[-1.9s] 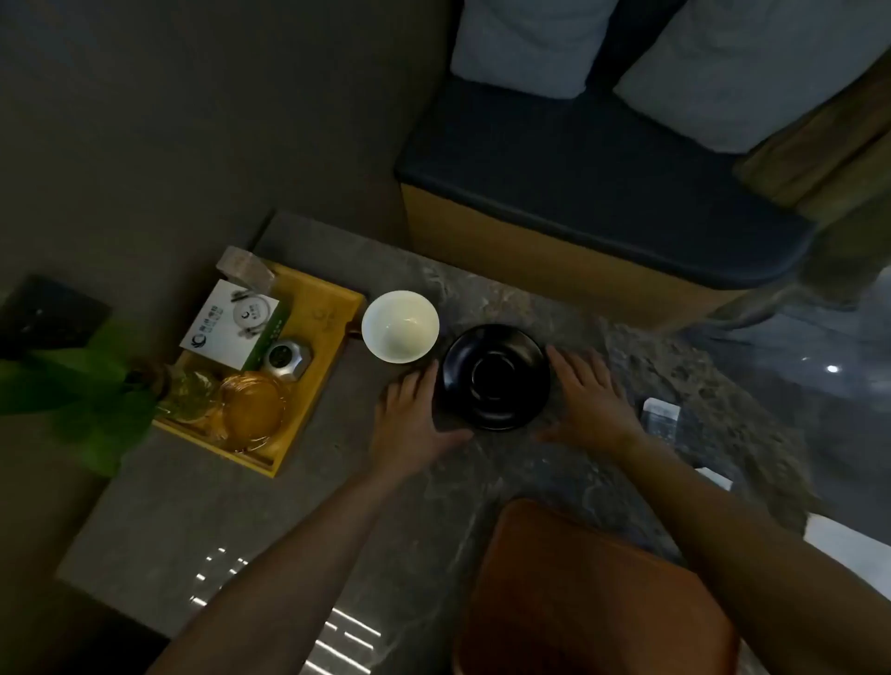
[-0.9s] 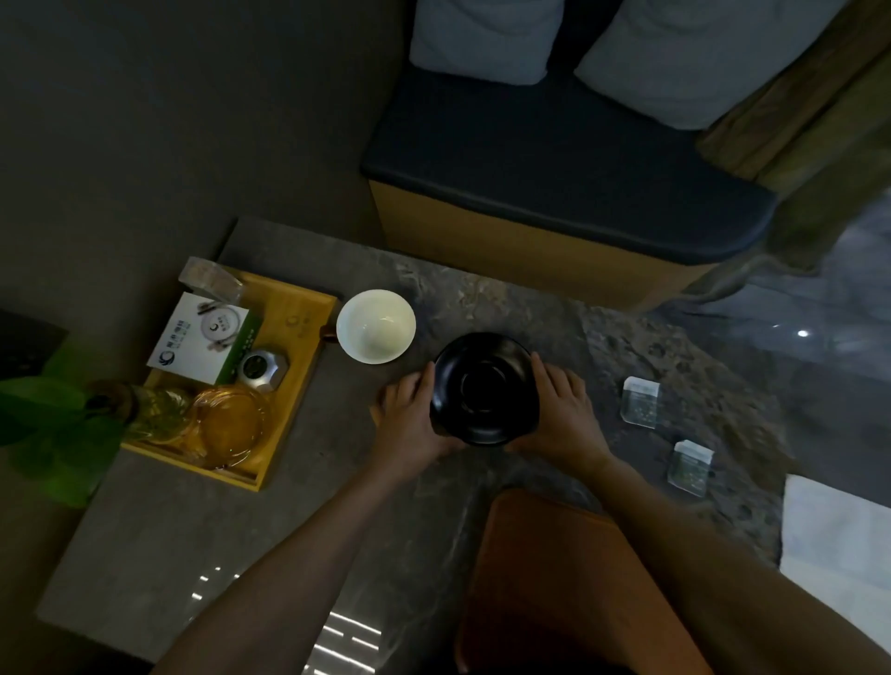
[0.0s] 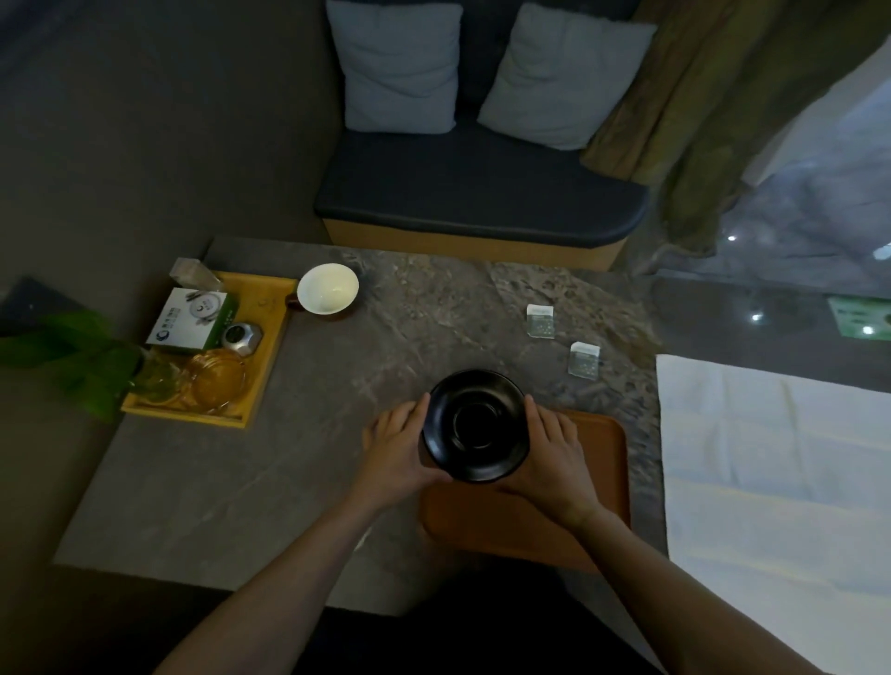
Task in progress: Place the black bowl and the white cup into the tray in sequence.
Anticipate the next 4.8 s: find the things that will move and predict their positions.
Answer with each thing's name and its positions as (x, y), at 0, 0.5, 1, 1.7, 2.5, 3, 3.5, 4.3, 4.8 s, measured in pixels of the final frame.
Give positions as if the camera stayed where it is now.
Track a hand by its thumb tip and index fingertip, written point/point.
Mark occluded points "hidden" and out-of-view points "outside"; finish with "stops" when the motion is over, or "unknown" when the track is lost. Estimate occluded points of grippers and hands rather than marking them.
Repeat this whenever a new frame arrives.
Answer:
shallow black bowl: (476, 426) (475, 478) (480, 472) (474, 470) stops
left hand: (459, 476)/(425, 394) (453, 526)/(425, 441) (450, 521)/(434, 441) (445, 517)/(429, 439) (445, 502)/(420, 434) (388, 480)/(374, 455) (310, 433)/(303, 416) (273, 319)/(270, 313) (288, 303)/(287, 292)
right hand: (480, 482)/(528, 399) (472, 539)/(528, 451) (480, 522)/(532, 451) (478, 516)/(526, 449) (499, 504)/(527, 441) (502, 486)/(505, 459) (429, 432)/(432, 425) (372, 331)/(382, 311) (346, 313)/(356, 270)

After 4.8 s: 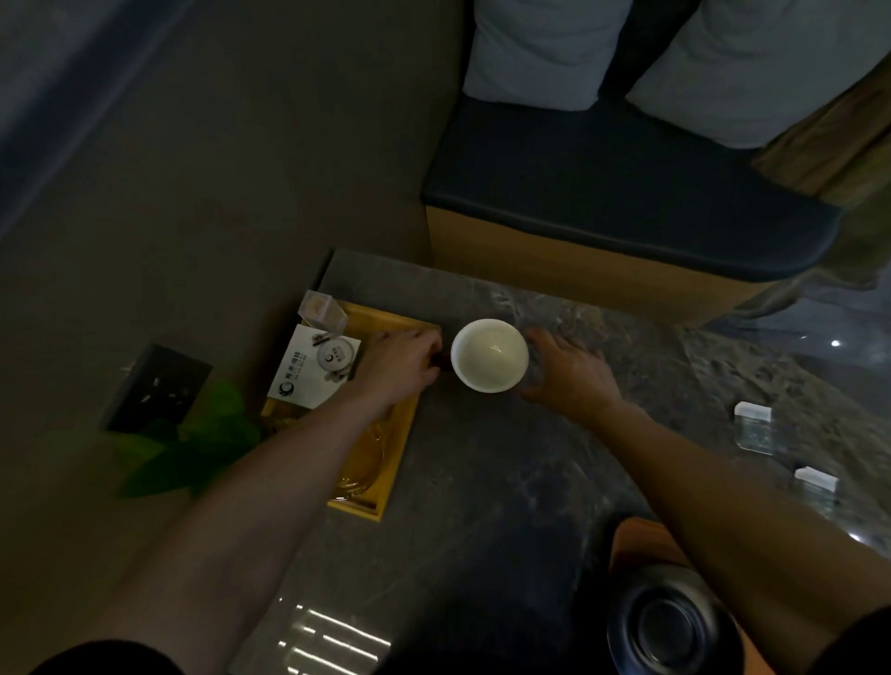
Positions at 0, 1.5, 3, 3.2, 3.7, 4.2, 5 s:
white cup with brown exterior: (489, 355) (565, 446) outside (708, 669) (703, 660) stops
left hand: (437, 368)/(436, 352) (501, 445)/(504, 428) (630, 650)/(640, 628) (624, 646)/(633, 622) (623, 640)/(632, 616) (624, 639)/(627, 617) outside
right hand: (512, 393)/(524, 333) (562, 501)/(595, 417) outside/(761, 647) outside/(756, 640) outside/(751, 630) outside/(752, 629) outside

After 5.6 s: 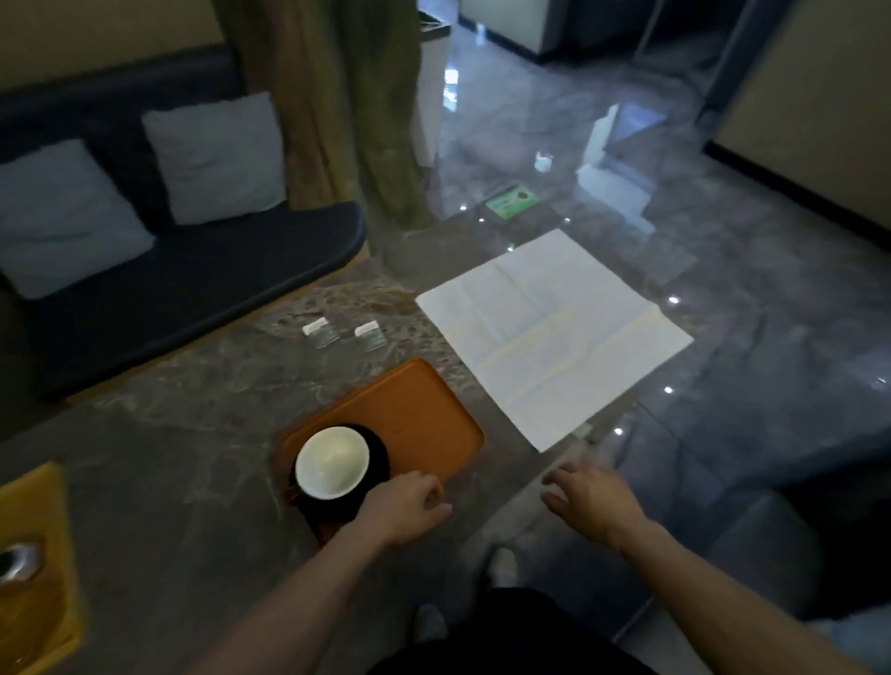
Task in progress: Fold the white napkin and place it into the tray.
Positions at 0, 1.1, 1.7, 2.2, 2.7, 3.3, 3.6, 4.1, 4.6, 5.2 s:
white napkin: (548, 330) (548, 330) (548, 330) (547, 337) (547, 333) (540, 321) (539, 314) (527, 313) (519, 317) (516, 322)
left hand: (455, 504)/(444, 496) (564, 437)/(542, 416) (573, 455)/(545, 419) (582, 467)/(558, 428) (562, 427)/(559, 419) (520, 380)/(520, 377) (503, 343)/(505, 346) (459, 321)/(462, 316) (434, 313)/(437, 313) (423, 312)/(429, 322)
right hand: (546, 488)/(548, 477) (669, 377)/(653, 360) (680, 376)/(651, 348) (696, 361)/(664, 346) (664, 329)/(661, 328) (641, 285)/(638, 286) (619, 255)/(618, 253) (589, 235)/(589, 236) (561, 229)/(560, 233) (547, 233)/(548, 235)

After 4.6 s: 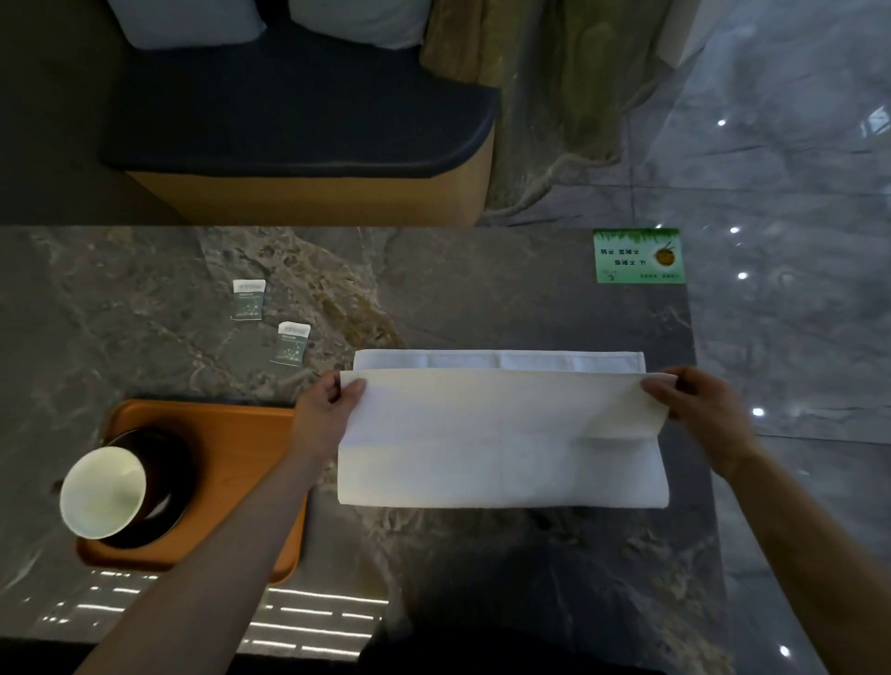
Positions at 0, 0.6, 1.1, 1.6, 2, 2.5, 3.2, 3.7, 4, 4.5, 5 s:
white napkin: (501, 431) (502, 428) (501, 429) (502, 431) (502, 432) (502, 431) (500, 422) (500, 419) (502, 420) (501, 419) (498, 414)
left hand: (360, 381)/(360, 386) (366, 358)/(365, 375) (366, 353)/(362, 364) (361, 354)/(358, 364) (361, 355)/(356, 366) (357, 360)/(345, 364) (489, 435)/(485, 404) (488, 449)/(482, 407) (441, 448)/(438, 406) (397, 440)/(384, 396) (385, 418)/(349, 392)
right hand: (647, 383)/(646, 381) (636, 358)/(637, 360) (630, 353)/(635, 360) (631, 360)/(640, 366) (631, 360)/(643, 368) (629, 359)/(653, 362) (495, 455)/(508, 401) (491, 459)/(509, 411) (557, 455)/(578, 411) (593, 461)/(620, 419) (657, 481)/(675, 444)

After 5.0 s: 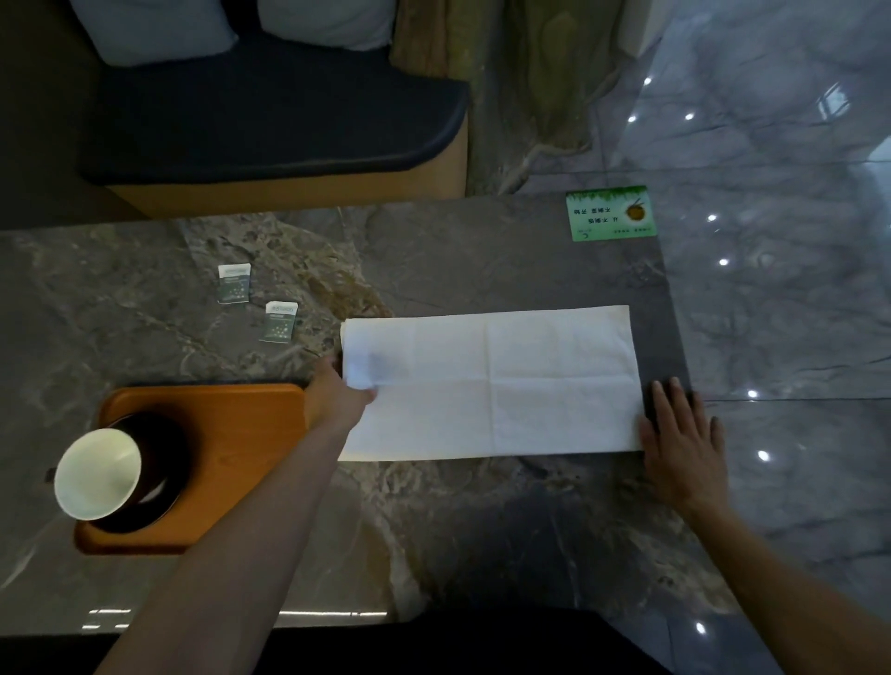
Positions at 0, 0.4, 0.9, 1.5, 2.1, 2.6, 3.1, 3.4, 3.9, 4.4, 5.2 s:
white napkin: (489, 383) (471, 383) (501, 383) (537, 386) (525, 379) (523, 383) (528, 378) (529, 378) (519, 386) (525, 384) (529, 384)
left hand: (376, 386)/(339, 365) (351, 359)/(347, 356) (444, 348)/(441, 342) (577, 379)/(571, 368) (600, 388)/(592, 372) (605, 399)/(594, 375) (532, 393)/(526, 364) (527, 396)/(523, 359) (494, 383)/(473, 336) (468, 318)/(466, 304) (472, 319)/(472, 311)
right hand: (645, 421)/(659, 386) (603, 441)/(626, 399) (605, 453)/(633, 410) (620, 452)/(631, 411) (616, 451)/(634, 411) (618, 447)/(631, 409) (530, 397)/(540, 360) (527, 397)/(546, 355) (525, 397)/(546, 351) (560, 342)/(561, 303) (591, 332)/(579, 326)

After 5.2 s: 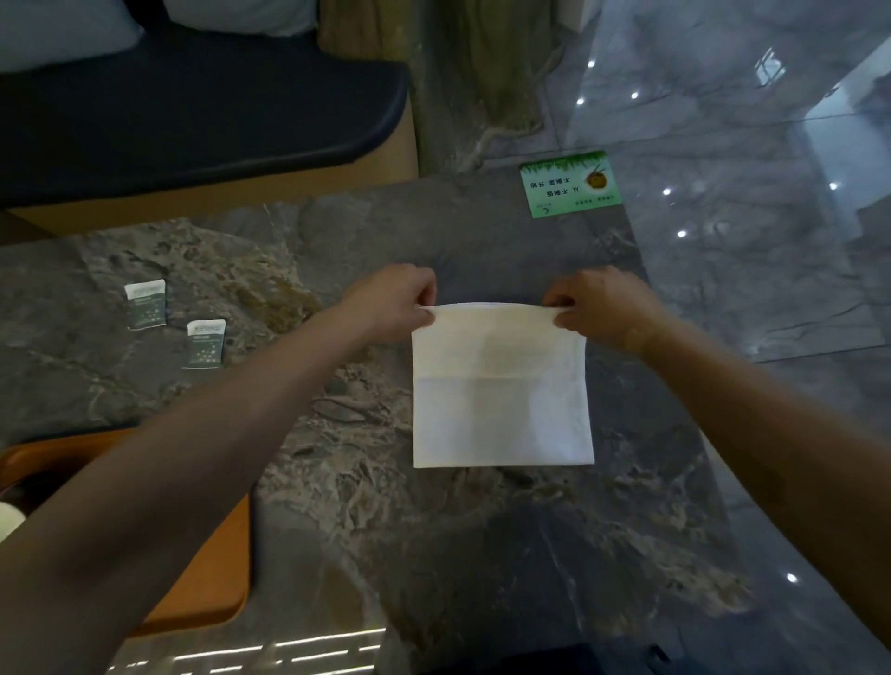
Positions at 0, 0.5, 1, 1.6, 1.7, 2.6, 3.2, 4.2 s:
white napkin: (501, 383) (503, 413) (503, 420) (502, 423) (503, 423) (493, 417) (492, 414) (501, 425)
left hand: (429, 316)/(428, 307) (437, 385)/(438, 373) (437, 448)/(440, 439) (443, 463)/(441, 453) (444, 467)/(440, 455) (491, 416)/(479, 372) (490, 416)/(476, 366) (444, 425)/(426, 374)
right hand: (564, 315)/(549, 310) (570, 377)/(559, 370) (563, 446)/(555, 428) (561, 471)/(556, 448) (562, 477)/(559, 451) (498, 415)/(501, 369) (495, 420)/(506, 367) (575, 456)/(599, 400)

